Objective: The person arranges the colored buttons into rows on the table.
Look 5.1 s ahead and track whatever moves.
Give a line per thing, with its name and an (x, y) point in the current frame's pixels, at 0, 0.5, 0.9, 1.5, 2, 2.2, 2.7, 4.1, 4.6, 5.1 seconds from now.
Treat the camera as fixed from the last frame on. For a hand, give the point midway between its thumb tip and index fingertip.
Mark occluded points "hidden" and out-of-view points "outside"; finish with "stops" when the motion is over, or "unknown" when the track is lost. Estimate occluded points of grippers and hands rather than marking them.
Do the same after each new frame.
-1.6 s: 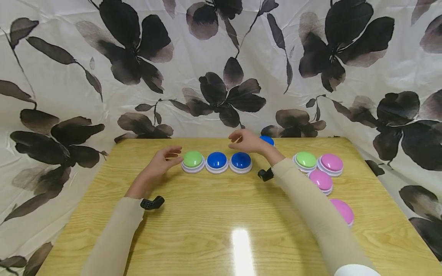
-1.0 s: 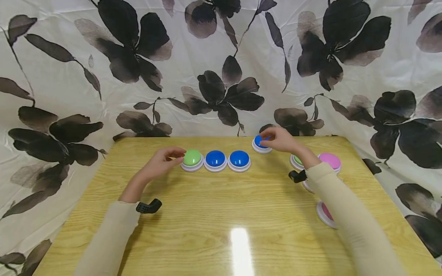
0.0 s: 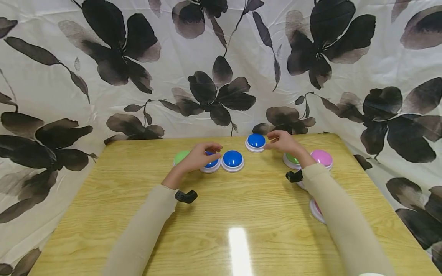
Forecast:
blue button with white base: (256, 143) (256, 143) (256, 143) (255, 142) (256, 142) (254, 141) (241, 138) (185, 145) (172, 148) (160, 152)
left hand: (216, 152) (231, 144) (237, 142) (245, 143) (245, 142) (243, 141) (230, 139) (177, 147) (164, 149) (151, 154)
right hand: (258, 142) (254, 141) (252, 141) (251, 144) (251, 142) (249, 141) (237, 138) (184, 147) (172, 148) (160, 152)

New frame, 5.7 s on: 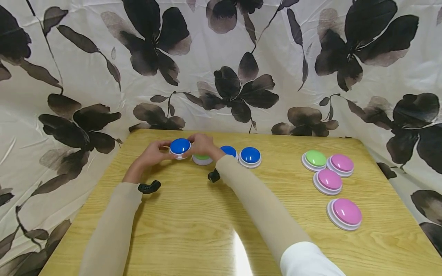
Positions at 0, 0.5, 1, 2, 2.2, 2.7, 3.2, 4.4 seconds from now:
left hand: (170, 149) (171, 151) (171, 151) (171, 153) (170, 152) (174, 146) (202, 164) (231, 201)
right hand: (178, 147) (179, 150) (179, 150) (179, 151) (180, 149) (195, 151) (230, 163) (335, 200)

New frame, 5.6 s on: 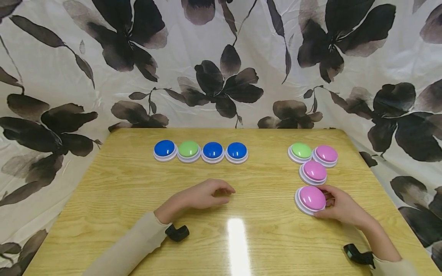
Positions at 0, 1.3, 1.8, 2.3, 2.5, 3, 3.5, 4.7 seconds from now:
pink button with white base: (311, 199) (257, 192) (257, 192) (256, 191) (252, 189) (240, 179) (237, 176) (237, 175)
left hand: (226, 195) (230, 188) (243, 191) (243, 190) (239, 187) (230, 178) (227, 175) (226, 174)
right hand: (305, 198) (253, 190) (254, 190) (252, 191) (248, 188) (237, 178) (233, 175) (233, 174)

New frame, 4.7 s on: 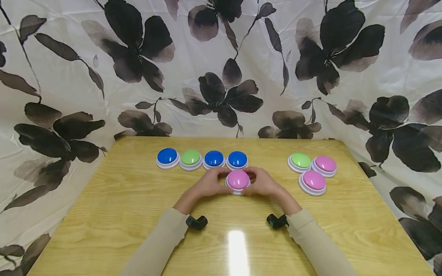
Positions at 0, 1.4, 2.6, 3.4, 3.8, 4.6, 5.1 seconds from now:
left hand: (227, 181) (227, 180) (244, 174) (262, 177) (271, 181) (281, 183) (283, 186)
right hand: (234, 181) (233, 179) (272, 169) (303, 168) (313, 169) (309, 181) (299, 185)

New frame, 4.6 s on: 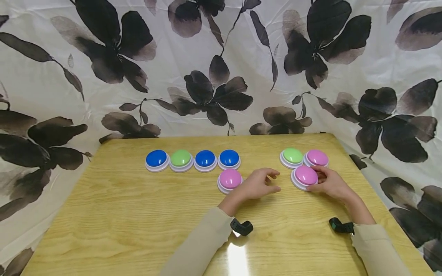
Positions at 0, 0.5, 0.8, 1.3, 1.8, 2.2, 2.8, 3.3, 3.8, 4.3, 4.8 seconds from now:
pink button with white base: (305, 177) (296, 182) (291, 185) (290, 185) (290, 185) (287, 185) (269, 176) (243, 173) (220, 171) (208, 174) (202, 178)
left hand: (273, 181) (275, 183) (274, 185) (278, 183) (279, 184) (276, 184) (259, 174) (235, 172) (213, 170) (201, 173) (195, 176)
right hand: (301, 177) (292, 182) (286, 184) (287, 185) (287, 186) (285, 185) (267, 175) (242, 173) (220, 172) (208, 174) (200, 177)

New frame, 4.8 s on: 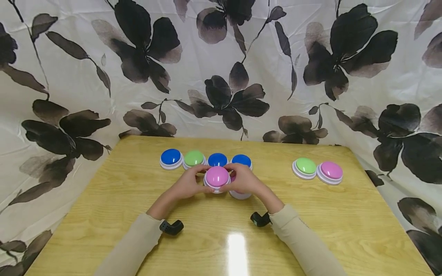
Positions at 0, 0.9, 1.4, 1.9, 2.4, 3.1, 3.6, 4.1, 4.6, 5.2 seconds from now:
left hand: (208, 177) (207, 180) (207, 181) (207, 182) (207, 182) (207, 182) (207, 183) (202, 173) (213, 169) (226, 170)
right hand: (213, 178) (212, 181) (211, 182) (210, 182) (211, 183) (210, 183) (214, 178) (230, 166) (255, 159) (274, 155)

